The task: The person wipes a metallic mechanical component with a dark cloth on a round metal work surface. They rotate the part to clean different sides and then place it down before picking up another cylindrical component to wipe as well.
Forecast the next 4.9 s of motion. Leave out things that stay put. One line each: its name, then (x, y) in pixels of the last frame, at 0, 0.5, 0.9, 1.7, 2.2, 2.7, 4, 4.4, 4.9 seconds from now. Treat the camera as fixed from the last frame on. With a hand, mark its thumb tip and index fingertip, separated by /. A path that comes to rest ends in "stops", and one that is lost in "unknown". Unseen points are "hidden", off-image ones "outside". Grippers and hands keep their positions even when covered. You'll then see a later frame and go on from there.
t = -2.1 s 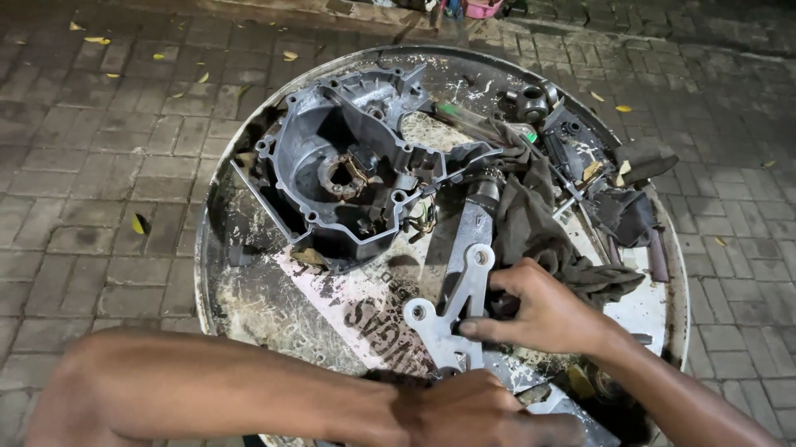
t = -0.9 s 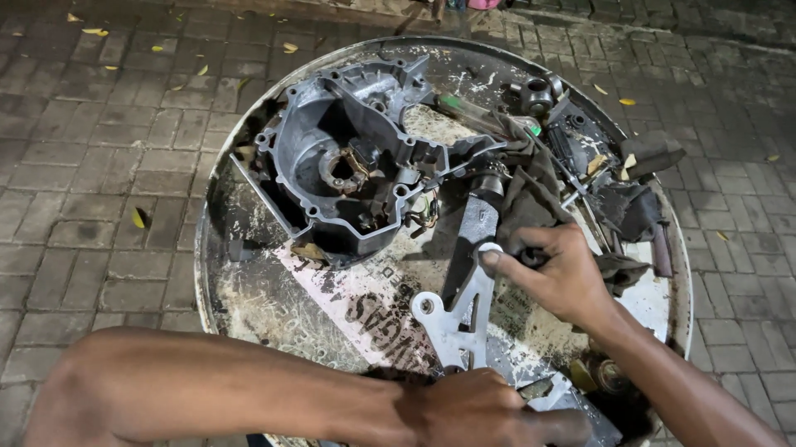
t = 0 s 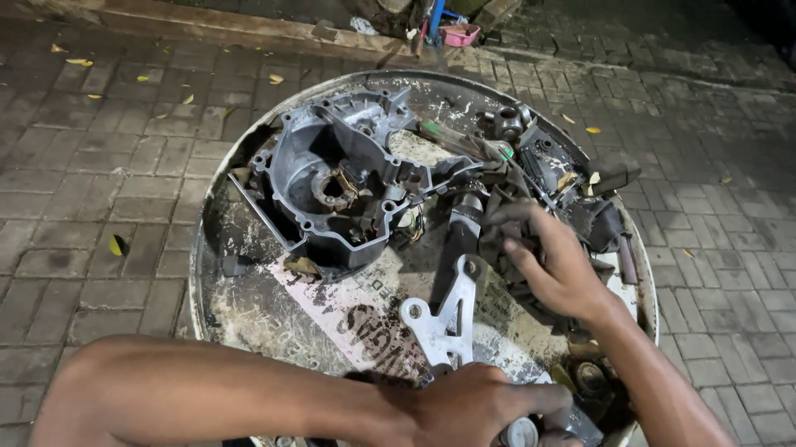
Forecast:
silver triangular metal bracket with peg: (445, 333) (438, 321) (437, 317) (445, 316) stops
small dark abrasive cloth: (507, 233) (488, 236) (483, 228) (472, 248) (472, 247) (472, 250) (464, 255) (466, 258) (468, 261)
left hand: outside/(558, 431) (577, 396)/(554, 401) (571, 393)/(565, 396) (560, 431)/(561, 405) (554, 423)/(565, 388) (555, 431)/(566, 395) (558, 423)/(572, 394) (557, 421)/(577, 388) (557, 418)/(563, 391)
right hand: (508, 240)/(494, 219) (492, 248)/(489, 227) (483, 241)/(473, 226) (482, 259)/(463, 254) (480, 252)/(473, 257) (482, 261)/(471, 258) (473, 257)/(454, 254) (480, 265)/(459, 264) (478, 269)/(465, 263)

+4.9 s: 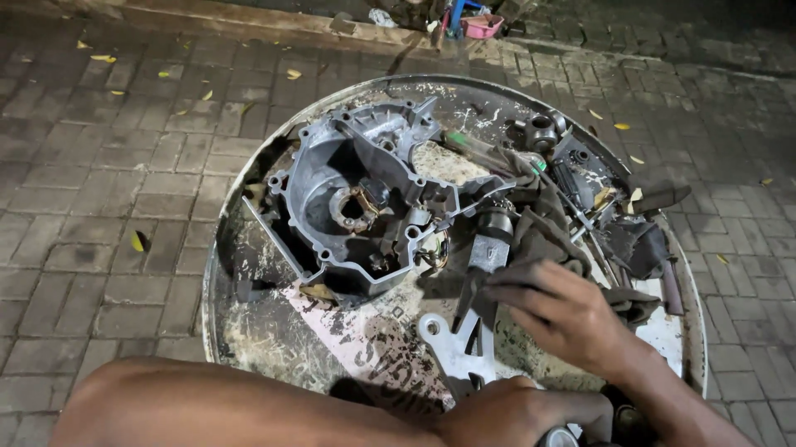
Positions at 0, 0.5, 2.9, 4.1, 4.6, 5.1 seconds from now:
small dark abrasive cloth: (493, 288) (491, 293) (518, 264) (495, 258) (500, 263) (498, 264)
right hand: (503, 297)/(490, 291) (499, 301)/(487, 298) (527, 270)/(517, 257) (492, 280)/(482, 274) (500, 284)/(485, 283) (504, 283)/(484, 273)

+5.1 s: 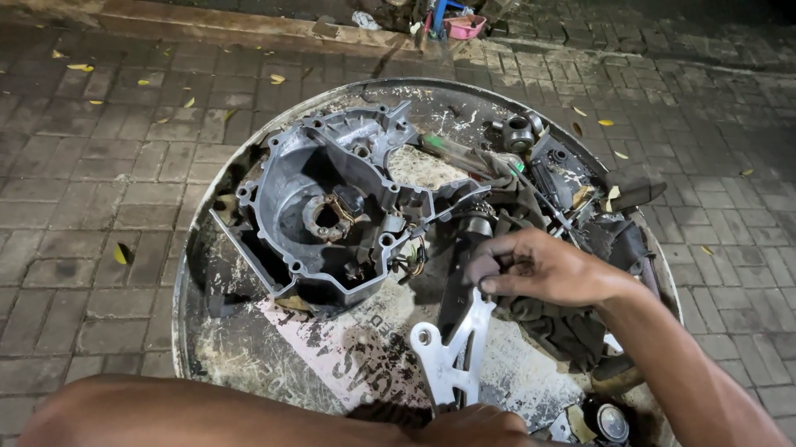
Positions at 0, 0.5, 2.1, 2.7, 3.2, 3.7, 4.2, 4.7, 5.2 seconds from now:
silver triangular metal bracket with peg: (453, 358) (451, 357) (451, 367) (465, 334) (472, 287) (472, 288) (471, 289) (470, 287) (495, 299)
small dark abrasive cloth: (481, 271) (471, 273) (524, 252) (530, 240) (540, 209) (523, 250) (497, 270) (495, 280) hidden
left hand: outside outside outside outside (522, 439)/(556, 421) (513, 378)/(525, 332) (463, 370)/(481, 286) (471, 379)/(500, 304) (495, 390)/(520, 316)
right hand: (488, 290)/(468, 281) (478, 295)/(461, 280) (517, 266)/(522, 247) (525, 245)/(526, 228) (530, 229)/(530, 194) (521, 261)/(514, 239) (502, 284)/(493, 272) (490, 320)/(498, 309) (511, 349)/(510, 346)

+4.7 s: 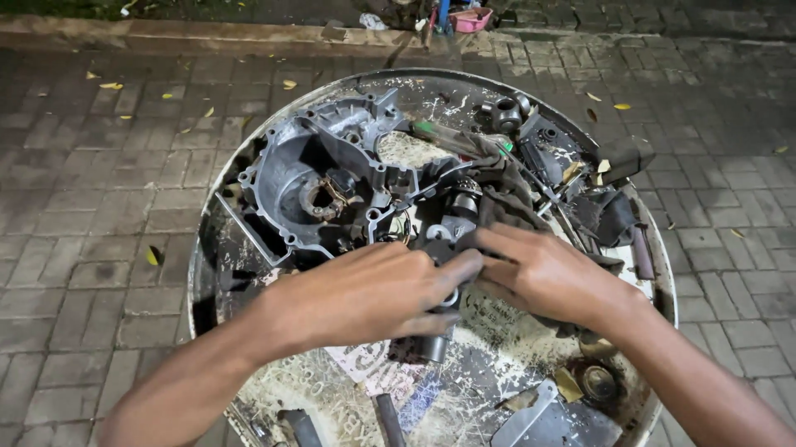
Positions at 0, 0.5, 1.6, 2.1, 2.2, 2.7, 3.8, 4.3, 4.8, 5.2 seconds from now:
silver triangular metal bracket with peg: (445, 251) (469, 261) (470, 262) (474, 263) (475, 264) (482, 266) (481, 265) (472, 269) (475, 263) (484, 270)
small dark abrasive cloth: (475, 248) hidden (488, 253) (483, 269) (489, 261) (496, 246) (497, 243) (489, 263) (483, 277) (499, 241)
left hand: (446, 333)/(475, 266) (468, 343)/(494, 277) (461, 328)/(458, 300) (471, 343)/(472, 305) (473, 343)/(473, 303) (471, 339)/(469, 304) (476, 334)/(475, 303) (471, 345)/(484, 298) (475, 340)/(478, 300) (477, 335)/(473, 305)
right hand: (471, 285)/(479, 275) (498, 316)/(495, 312) (508, 281)/(501, 292) (509, 288)/(490, 292) (511, 291)/(484, 286) (507, 281)/(496, 280) (502, 267)/(493, 266) (494, 289)/(499, 294) (490, 282)/(469, 278) (505, 260)/(497, 265)

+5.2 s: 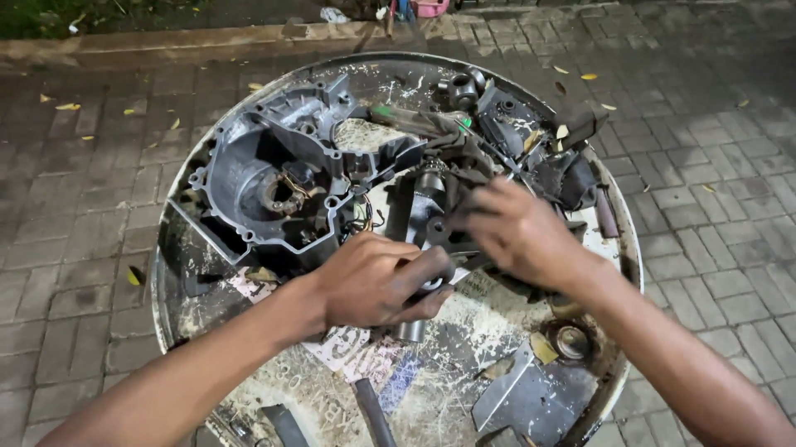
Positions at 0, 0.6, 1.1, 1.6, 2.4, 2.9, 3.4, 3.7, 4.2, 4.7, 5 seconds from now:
silver triangular metal bracket with peg: (446, 245) (444, 259) (434, 259) (438, 263) (442, 260) (444, 257) (437, 252) (438, 251) (433, 245) (428, 220) (434, 202)
small dark abrasive cloth: (461, 216) (508, 172) (491, 188) (487, 194) (490, 201) (501, 208) hidden hidden hidden (492, 231) (489, 249)
left hand: (444, 308)/(441, 280) (424, 324)/(434, 323) (440, 347)/(455, 362) (436, 359)/(454, 377) (437, 365)/(455, 375) (437, 376)/(455, 372) (438, 349)/(455, 360) (438, 340)/(456, 355) (421, 326)/(431, 318) (318, 155)/(334, 169) (315, 157)/(336, 176)
right hand: (470, 234)/(462, 240) (506, 173)/(494, 164) (492, 192)/(485, 179) (484, 206)/(479, 186) (481, 209)/(479, 195) (502, 203)/(485, 211) (509, 218)/(492, 215) (495, 203)/(494, 211) (485, 203)/(489, 212) (479, 241)/(484, 234) (482, 268)/(463, 225)

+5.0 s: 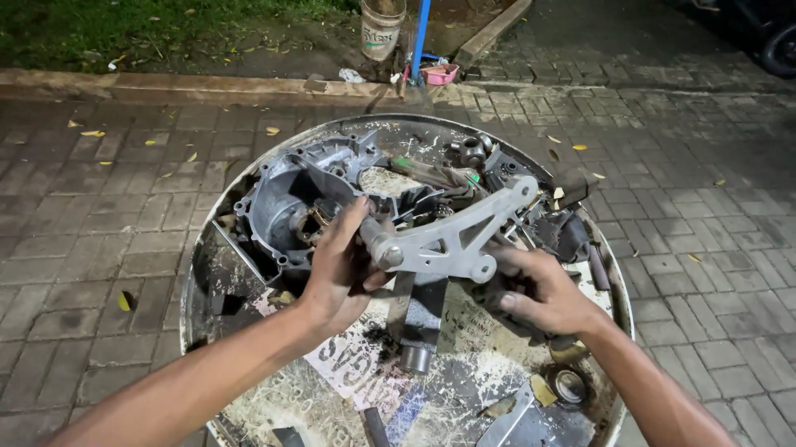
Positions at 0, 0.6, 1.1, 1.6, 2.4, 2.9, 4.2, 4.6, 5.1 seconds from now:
silver triangular metal bracket with peg: (456, 241) (493, 258) (487, 257) (488, 268) (493, 263) (570, 178) (441, 135) (439, 164) (437, 170)
small dark abrasive cloth: (501, 287) hidden hidden hidden hidden (594, 231) hidden hidden hidden
left hand: (361, 194)/(372, 212) (402, 229)/(414, 238) (420, 237)/(428, 253) (436, 259)/(423, 295) (463, 361)/(459, 309) (453, 331)/(475, 269) (447, 342)/(453, 289) stops
right hand: (496, 304)/(478, 264) (521, 272)/(519, 283) (524, 263)/(520, 281) (526, 260)/(518, 276) (536, 245)/(526, 254) (613, 185)/(609, 220) (476, 143)/(465, 143) (463, 181)/(468, 180) (485, 184)/(482, 166)

